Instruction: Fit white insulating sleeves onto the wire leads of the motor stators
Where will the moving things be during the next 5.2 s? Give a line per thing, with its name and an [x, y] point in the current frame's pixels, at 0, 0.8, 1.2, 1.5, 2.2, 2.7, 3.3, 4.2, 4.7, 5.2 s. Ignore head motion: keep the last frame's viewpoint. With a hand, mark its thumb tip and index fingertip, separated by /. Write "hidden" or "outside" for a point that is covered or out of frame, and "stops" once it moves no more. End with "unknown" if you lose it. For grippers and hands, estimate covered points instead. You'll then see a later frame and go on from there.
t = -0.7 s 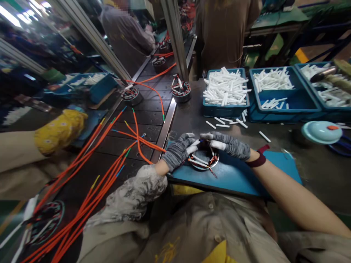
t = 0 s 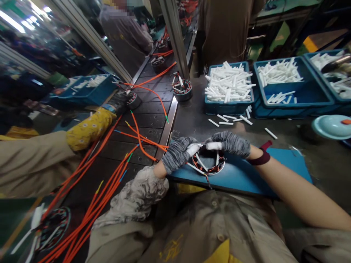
motor stator with orange leads: [209, 159] [205, 154] [202, 147] [205, 148] stops
white insulating sleeve: hidden hidden [218, 124] [235, 136] [229, 149] [224, 147] [226, 146] stops
white insulating sleeve: hidden hidden hidden hidden hidden hidden hidden [248, 132] [232, 166] [221, 164]
left hand: [197, 145]/[199, 144] [204, 134]/[205, 137] [195, 156]/[200, 151] [206, 154]/[209, 151] [205, 154]/[211, 150] [203, 156]/[209, 148] [205, 168]/[203, 160] [205, 169]/[205, 163] [206, 169]/[204, 163] [213, 169]/[211, 162]
right hand: [204, 148]/[203, 150] [216, 133]/[212, 129] [216, 132]/[213, 125] [236, 139]/[234, 133] [233, 153]/[230, 147] [225, 148]/[217, 138] [253, 139]/[252, 135] [246, 137]/[248, 130] [234, 170]/[229, 165] [228, 166]/[228, 165]

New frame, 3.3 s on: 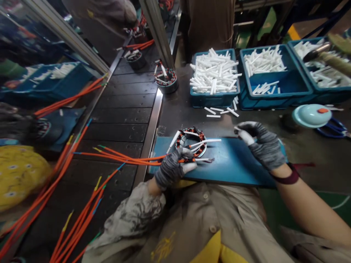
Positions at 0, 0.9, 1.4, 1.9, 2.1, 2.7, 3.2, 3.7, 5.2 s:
motor stator with orange leads: [192, 144] [191, 145] [190, 144] [190, 144] [190, 145] [191, 144] [142, 157] [85, 167] outside
white insulating sleeve: [213, 140] [214, 140] [214, 140] [214, 140] [213, 140] [213, 140] [149, 139] [73, 150] hidden
white insulating sleeve: hidden [234, 125] [219, 161] [209, 159] [205, 162] [211, 168] [163, 144] [91, 139] [87, 175]
left hand: [193, 164]/[191, 156] [194, 165]/[193, 159] [194, 165]/[192, 159] [200, 164]/[198, 157] [199, 163]/[198, 159] [191, 160]/[193, 142] [157, 167]/[150, 151] [111, 151]/[85, 150] [186, 141]/[186, 133]
right hand: [239, 132]/[238, 128] [232, 131]/[234, 123] [220, 165]/[216, 160] [215, 161]/[215, 159] [213, 163]/[210, 163] [236, 151]/[226, 153] [229, 157]/[223, 155] [227, 158]/[222, 156] unknown

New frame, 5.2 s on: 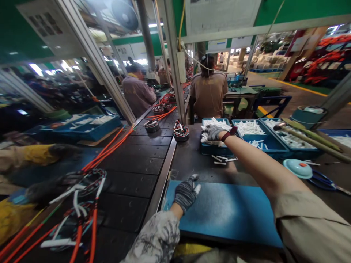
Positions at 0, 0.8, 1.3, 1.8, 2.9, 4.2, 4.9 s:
handful of white sleeves: hidden [221, 156] [228, 164] stops

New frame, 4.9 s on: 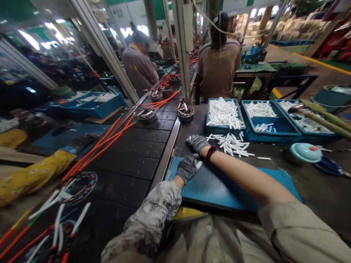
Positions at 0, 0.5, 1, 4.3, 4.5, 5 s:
motor stator with orange leads: [148, 116] [148, 116] [148, 116] hidden [215, 176] [214, 174]
left hand: [200, 163]/[199, 158] [185, 150]/[182, 146] [188, 148]/[186, 147] unknown
right hand: [188, 149]/[188, 142] [195, 143]/[192, 142] [211, 153]/[209, 154] [234, 188]/[229, 177] [231, 182]/[228, 168] [231, 169]/[224, 161]

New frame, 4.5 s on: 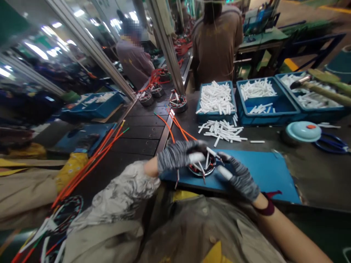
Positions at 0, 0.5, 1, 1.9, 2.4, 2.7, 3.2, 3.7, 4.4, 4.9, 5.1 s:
motor stator with orange leads: [202, 162] [202, 160] [201, 160] [204, 161] [203, 160] [203, 156] [204, 154] [203, 154] [202, 154] [200, 155] [200, 156]
white insulating sleeve: hidden hidden hidden hidden hidden hidden [243, 138] [238, 154] [217, 155] [222, 154] [221, 153]
left hand: [205, 159]/[211, 145] [202, 145]/[205, 139] [193, 149]/[192, 150] [204, 155]/[198, 151] [194, 173]/[202, 165] [204, 173]/[205, 161] [199, 157]/[204, 153] [201, 159]/[207, 154] [203, 160]/[207, 153] [202, 171]/[206, 162] [200, 177]/[202, 170]
right hand: [218, 167]/[217, 154] [216, 155]/[211, 148] [199, 150]/[196, 150] [209, 151]/[209, 149] [266, 138]/[263, 134] [254, 142]/[254, 141] [246, 140]/[246, 136] [244, 154]/[240, 148] [227, 161]/[224, 156] [232, 145]/[230, 142] [236, 145]/[238, 146]

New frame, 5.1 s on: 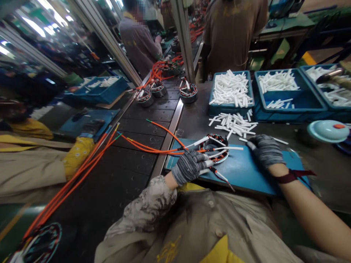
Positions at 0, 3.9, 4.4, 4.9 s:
motor stator with orange leads: [214, 149] [89, 187] stops
motor stator with orange leads: [158, 89] [152, 98] [161, 118] [178, 154]
left hand: [211, 170]/[213, 164] [162, 97]/[158, 91] [168, 109]/[164, 107] [190, 166]/[186, 159]

